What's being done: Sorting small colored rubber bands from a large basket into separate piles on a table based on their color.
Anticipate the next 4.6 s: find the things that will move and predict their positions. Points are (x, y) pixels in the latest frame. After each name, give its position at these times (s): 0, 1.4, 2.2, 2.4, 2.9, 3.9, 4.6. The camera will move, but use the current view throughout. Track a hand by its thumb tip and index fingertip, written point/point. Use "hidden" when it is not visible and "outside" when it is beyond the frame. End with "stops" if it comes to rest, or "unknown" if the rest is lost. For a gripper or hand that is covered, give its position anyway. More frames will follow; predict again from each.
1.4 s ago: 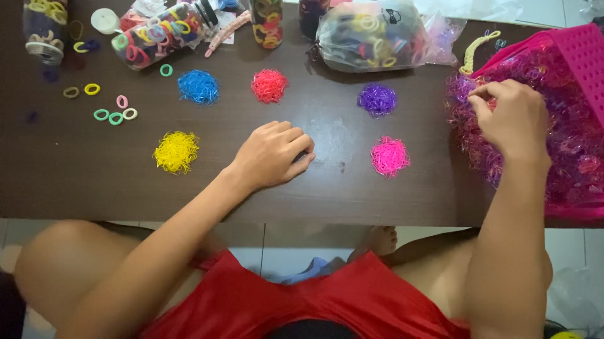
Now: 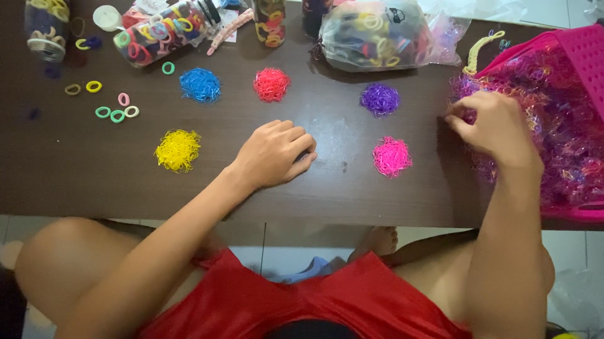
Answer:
right hand: (450, 120)/(451, 114) (449, 120)/(451, 112) (403, 91)/(400, 88) (397, 97)/(401, 85) (374, 120)/(388, 78) (368, 94)/(371, 80) (446, 113)/(459, 113)

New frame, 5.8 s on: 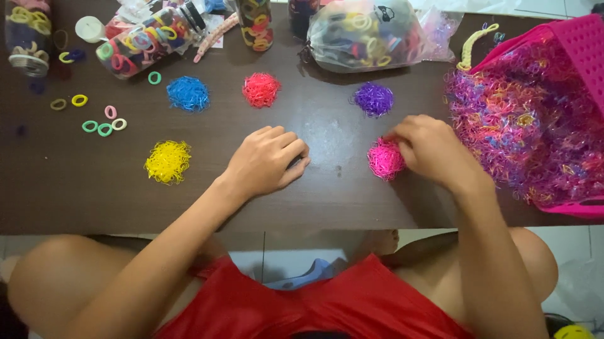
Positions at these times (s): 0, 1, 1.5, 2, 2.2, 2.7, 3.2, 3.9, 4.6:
small yellow rubber band: hidden (396, 112) (323, 174) (178, 137) (175, 140) hidden hidden hidden hidden
small blue rubber band: hidden hidden hidden hidden hidden hidden hidden (443, 92) (319, 167)
left hand: (308, 158)/(298, 157) (308, 157)/(302, 152) (319, 176)/(317, 173) (168, 133)/(169, 138) (163, 133)/(173, 139) (190, 135)/(176, 143) (228, 144)/(205, 147) (230, 146)/(208, 144) (315, 178)/(313, 174)
right hand: (399, 141)/(390, 140) (404, 115)/(406, 113) (329, 175)/(325, 172) (351, 151)/(352, 144) (349, 153)/(351, 148) (387, 132)/(387, 117) (467, 115)/(461, 105) (450, 96)/(449, 93) (322, 177)/(321, 161)

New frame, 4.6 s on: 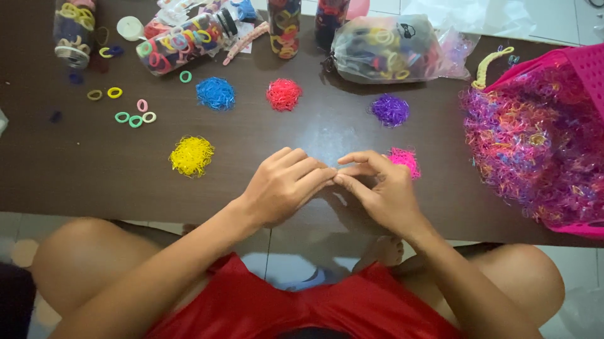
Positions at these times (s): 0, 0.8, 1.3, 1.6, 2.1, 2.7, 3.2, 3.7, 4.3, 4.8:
small blue rubber band: (337, 169) (213, 78) hidden hidden hidden hidden hidden hidden hidden hidden
left hand: (333, 179)/(331, 175) (216, 73)/(206, 72) (299, 141)/(281, 143) stops
right hand: (338, 179)/(339, 164) (399, 137)/(398, 125) (482, 125)/(476, 121) (467, 119)/(474, 117) (458, 115)/(460, 112) (457, 120)/(455, 112) (448, 123)/(462, 124) (504, 126)/(503, 124) (472, 127)/(476, 121) (509, 120)/(500, 114)

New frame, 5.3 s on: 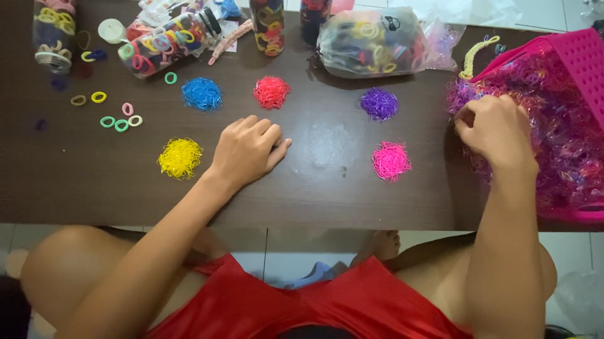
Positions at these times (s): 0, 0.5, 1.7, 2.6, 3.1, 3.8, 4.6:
small red rubber band: hidden (457, 111) (282, 90) hidden hidden hidden hidden
left hand: (289, 139)/(271, 144) (287, 138)/(270, 143) (281, 88)/(280, 95) (311, 133)/(317, 126) (310, 134)/(311, 130) stops
right hand: (459, 121)/(466, 123) (467, 108)/(464, 109) (422, 109)/(423, 100) (462, 115)/(468, 100) (491, 111)/(493, 108) (466, 95)/(476, 89) (456, 95)/(456, 93)

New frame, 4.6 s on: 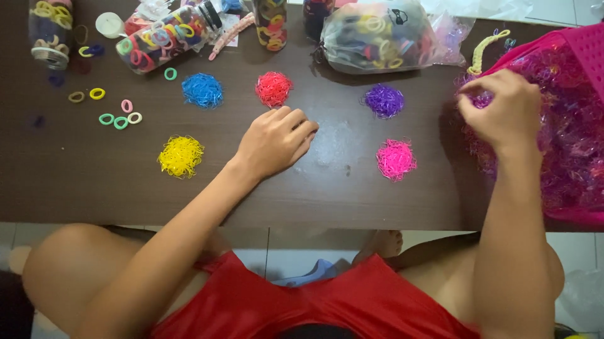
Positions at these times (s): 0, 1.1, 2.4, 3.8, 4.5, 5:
small purple rubber band: (457, 93) (430, 82) hidden hidden hidden hidden
right hand: (463, 91)/(463, 88) (440, 83)/(433, 83) (454, 106)/(464, 103) (489, 107)/(482, 104) (465, 109)/(471, 114) (473, 109)/(467, 114)

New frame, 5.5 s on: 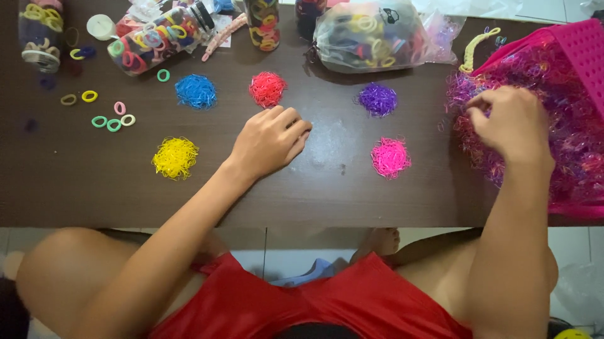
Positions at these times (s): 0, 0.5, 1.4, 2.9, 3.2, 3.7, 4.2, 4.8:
small blue rubber band: hidden hidden hidden hidden (444, 111) (324, 168) (171, 66) hidden
left hand: (308, 130)/(305, 129) (308, 131)/(306, 128) (317, 142)/(313, 131) (238, 132)/(230, 131) (262, 137)/(257, 136) (318, 171)/(319, 167) (164, 65)/(164, 65) (177, 67)/(173, 69)
right hand: (474, 110)/(470, 107) (458, 106)/(474, 105) (395, 114)/(396, 112) (456, 125)/(453, 116) (445, 115)/(459, 115) (331, 170)/(326, 170) (352, 150)/(354, 153) (394, 126)/(394, 127)

